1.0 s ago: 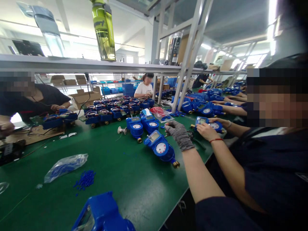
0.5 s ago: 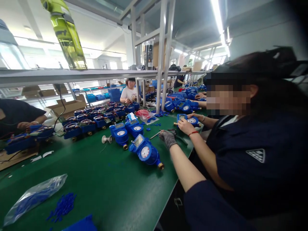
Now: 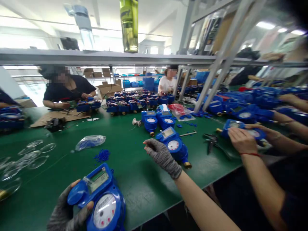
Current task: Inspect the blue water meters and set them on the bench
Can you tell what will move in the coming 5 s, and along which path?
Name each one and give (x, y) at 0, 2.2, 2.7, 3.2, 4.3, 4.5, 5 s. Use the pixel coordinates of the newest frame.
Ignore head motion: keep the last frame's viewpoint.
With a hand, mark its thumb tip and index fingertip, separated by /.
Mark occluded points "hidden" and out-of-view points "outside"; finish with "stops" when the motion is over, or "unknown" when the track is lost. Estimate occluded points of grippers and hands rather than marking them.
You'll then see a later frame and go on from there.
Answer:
blue water meter: (100, 200) hidden hidden hidden (60, 204) (66, 200) (64, 199)

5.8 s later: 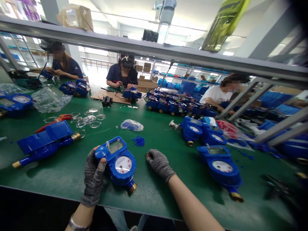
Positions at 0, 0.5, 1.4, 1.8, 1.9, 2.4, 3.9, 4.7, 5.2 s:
blue water meter: (119, 160) (120, 160) (120, 160) (120, 160) (120, 160) (120, 160) (112, 159) (124, 161) (124, 161)
left hand: (104, 157)/(98, 148) (104, 157)/(99, 149) (104, 157)/(98, 148) (104, 158)/(98, 149) (104, 158)/(98, 148) (104, 157)/(98, 149) (106, 156)/(99, 147) (119, 163)/(109, 149) (117, 161)/(110, 148)
right hand: (149, 157)/(148, 157) (150, 155)/(149, 156) (150, 157)/(148, 157) (154, 158)/(150, 155) (154, 157)/(151, 154) (151, 153)/(150, 154) (113, 172)/(111, 168) (135, 151)/(134, 149) (141, 145)/(141, 146)

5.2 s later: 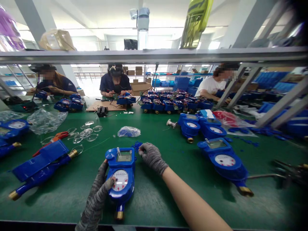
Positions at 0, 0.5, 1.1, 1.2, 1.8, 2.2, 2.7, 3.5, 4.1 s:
blue water meter: (121, 173) (122, 172) (128, 171) (125, 171) (120, 171) (119, 169) (118, 169) (118, 171) (118, 175)
left hand: (112, 174)/(106, 160) (113, 174)/(107, 160) (118, 172)/(112, 157) (116, 170)/(113, 159) (118, 186)/(107, 165) (118, 183)/(104, 165) (114, 182)/(107, 167) (104, 164)/(106, 155) (105, 161)/(107, 155)
right hand: (139, 152)/(139, 152) (138, 157)/(137, 157) (142, 165)/(140, 161) (150, 156)/(148, 153) (144, 150)/(143, 150) (147, 150)/(146, 151) (146, 153)/(144, 152) (144, 152)/(143, 153) (139, 169)/(138, 169)

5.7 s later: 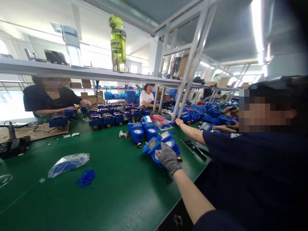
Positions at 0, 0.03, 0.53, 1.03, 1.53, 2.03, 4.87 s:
blue water meter: hidden hidden (151, 170) (119, 198) outside outside hidden

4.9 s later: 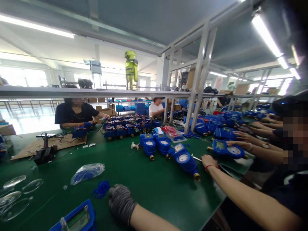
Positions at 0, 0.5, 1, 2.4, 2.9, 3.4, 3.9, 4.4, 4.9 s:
right hand: (108, 194)/(110, 186) (111, 195)/(112, 187) (116, 190)/(112, 186) outside outside (110, 189)/(109, 187) (111, 192)/(112, 193) (116, 191)/(115, 193) (114, 196)/(113, 198)

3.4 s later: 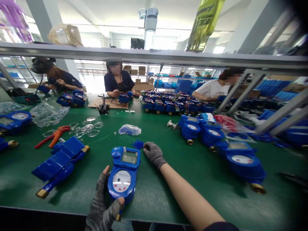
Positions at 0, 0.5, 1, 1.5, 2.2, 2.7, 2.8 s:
left hand: (120, 191)/(108, 169) (122, 191)/(111, 169) (123, 188)/(112, 169) (124, 188)/(112, 171) (125, 188)/(112, 173) stops
right hand: (146, 150)/(145, 148) (146, 152)/(147, 153) (150, 153)/(149, 154) (149, 156)/(148, 156) (142, 167)/(140, 165) (143, 166)/(140, 166) (144, 165)/(140, 165)

